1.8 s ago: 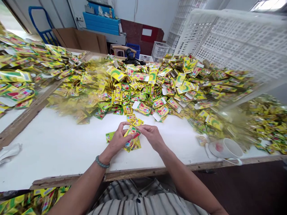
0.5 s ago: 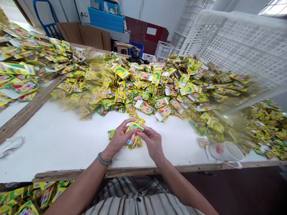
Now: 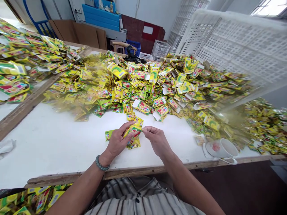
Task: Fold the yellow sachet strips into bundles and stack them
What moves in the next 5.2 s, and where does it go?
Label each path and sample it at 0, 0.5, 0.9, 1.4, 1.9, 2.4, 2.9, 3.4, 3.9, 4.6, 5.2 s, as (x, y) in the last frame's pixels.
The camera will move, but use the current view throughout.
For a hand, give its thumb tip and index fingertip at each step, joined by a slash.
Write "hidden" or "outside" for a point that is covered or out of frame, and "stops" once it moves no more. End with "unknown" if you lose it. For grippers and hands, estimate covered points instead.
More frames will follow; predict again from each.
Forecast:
yellow printed carton: (132, 133) (131, 132) (132, 131) (130, 131) (131, 133) (132, 135) (130, 135) (127, 141) hidden hidden hidden
green sachet: (109, 135) (109, 135) (109, 135) (109, 135) (109, 135) (109, 135) (109, 135) (109, 135) (109, 135) (133, 133) hidden
yellow sachet: (139, 121) (139, 121) (139, 121) (139, 121) (139, 121) (139, 121) (139, 121) (139, 121) (134, 122) (139, 129) (160, 113)
left hand: (134, 132)/(134, 123) (133, 132)/(133, 123) (135, 132)/(134, 123) (133, 129)/(131, 121) (134, 129)/(133, 123) (135, 130)/(134, 123) (134, 129)/(133, 122) (131, 134)/(130, 130) unknown
right hand: (142, 130)/(144, 133) (140, 127)/(143, 130) (140, 125)/(142, 129) (140, 124)/(141, 129) (143, 125)/(142, 126) (140, 130)/(139, 129) (139, 132)/(137, 129) (136, 137)/(135, 136) (139, 127)/(134, 118) (135, 131)/(136, 129) (156, 113)/(156, 112)

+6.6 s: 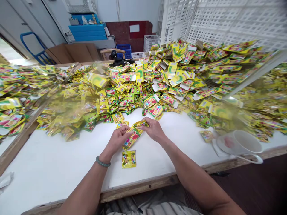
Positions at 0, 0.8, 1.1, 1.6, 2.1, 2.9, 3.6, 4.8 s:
left hand: (135, 131)/(133, 131) (135, 132)/(133, 128) (135, 130)/(132, 128) (134, 129)/(130, 122) (136, 133)/(132, 126) (132, 131)/(129, 126) (131, 130)/(133, 127) unknown

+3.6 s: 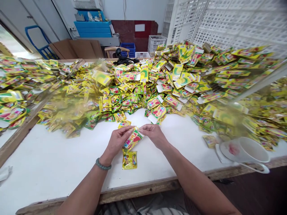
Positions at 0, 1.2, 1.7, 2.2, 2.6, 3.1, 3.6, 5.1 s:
yellow printed carton: (157, 113) (158, 113) (148, 122) (117, 137) (115, 139) (123, 152) (128, 150) (125, 149)
yellow sachet: hidden hidden (158, 127) (149, 135) (149, 135) (151, 133) (153, 132) hidden
green sachet: hidden hidden hidden hidden (134, 111) (136, 133) hidden hidden
right hand: (138, 130)/(138, 131) (152, 123)/(148, 113) (160, 121)/(159, 116) (134, 114)/(135, 110) (133, 112)/(135, 106) (134, 136)/(134, 129) (152, 134)/(155, 130) (138, 135)/(138, 125)

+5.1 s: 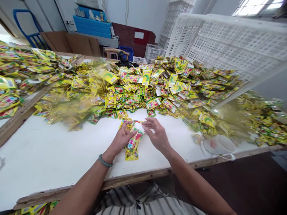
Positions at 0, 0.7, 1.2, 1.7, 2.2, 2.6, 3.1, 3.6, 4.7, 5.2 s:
yellow printed carton: (135, 138) (135, 138) (135, 138) (134, 138) (134, 140) (135, 139) (109, 150) hidden hidden hidden
yellow printed carton: (141, 123) (141, 123) (141, 123) (141, 123) (141, 123) (141, 123) (141, 123) (141, 123) (141, 123) (151, 130)
green sachet: (151, 113) (151, 113) (151, 113) (151, 113) (151, 113) (151, 113) (151, 113) (147, 118) (141, 120) (167, 116)
yellow sachet: (126, 127) (126, 127) (126, 127) (126, 127) (126, 127) (126, 127) (126, 127) (126, 127) (137, 122) hidden
left hand: (139, 130)/(135, 124) (139, 132)/(134, 126) (139, 133)/(137, 127) (138, 132)/(138, 126) (137, 131)/(138, 126) (137, 130)/(137, 125) (114, 139)/(116, 136) (109, 127)/(104, 133) (139, 121)/(136, 122) (148, 135)/(146, 127)
right hand: (143, 129)/(143, 121) (139, 133)/(137, 128) (140, 132)/(139, 131) (140, 130)/(139, 131) (140, 139)/(138, 131) (139, 137)/(137, 130) (139, 124)/(134, 123) (150, 121)/(146, 118) (141, 123)/(140, 120) (163, 112)/(162, 112)

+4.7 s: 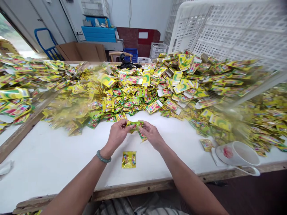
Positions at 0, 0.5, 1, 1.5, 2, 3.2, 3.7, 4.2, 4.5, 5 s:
yellow printed carton: (143, 136) (149, 134) (140, 136) (139, 137) (139, 139) (136, 137) (135, 137) (137, 136) stops
green sachet: (135, 125) (167, 119) (150, 129) (154, 124) (153, 130) (144, 127) (142, 127) (142, 126) (144, 126) hidden
left hand: (136, 125)/(133, 126) (148, 140)/(146, 131) (139, 133)/(132, 135) (142, 133)/(137, 129) (143, 135)/(139, 133) (142, 132)/(137, 129) (140, 131)/(136, 128) (140, 130)/(137, 127) (140, 130)/(138, 128) (142, 132)/(139, 129)
right hand: (137, 128)/(137, 125) (163, 115)/(163, 114) (150, 127)/(149, 125) (156, 121)/(155, 116) (152, 127)/(151, 124) (146, 126)/(147, 126) (148, 127)/(145, 126) (145, 127)/(144, 123) (146, 126)/(144, 123) (147, 129)/(146, 127)

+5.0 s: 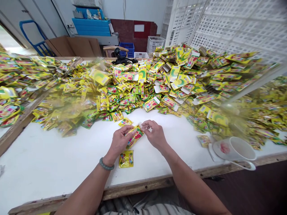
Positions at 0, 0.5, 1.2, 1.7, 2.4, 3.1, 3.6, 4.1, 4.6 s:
left hand: (138, 131)/(136, 128) (135, 128)/(133, 125) (138, 132)/(134, 123) (136, 128)/(131, 125) (134, 128)/(130, 125) unknown
right hand: (143, 128)/(143, 125) (139, 130)/(140, 121) (138, 128)/(137, 129) (137, 127)/(134, 126) (136, 133)/(132, 125) (149, 103)/(149, 100) (134, 108)/(128, 106) (137, 121)/(138, 124) (142, 118)/(143, 119)

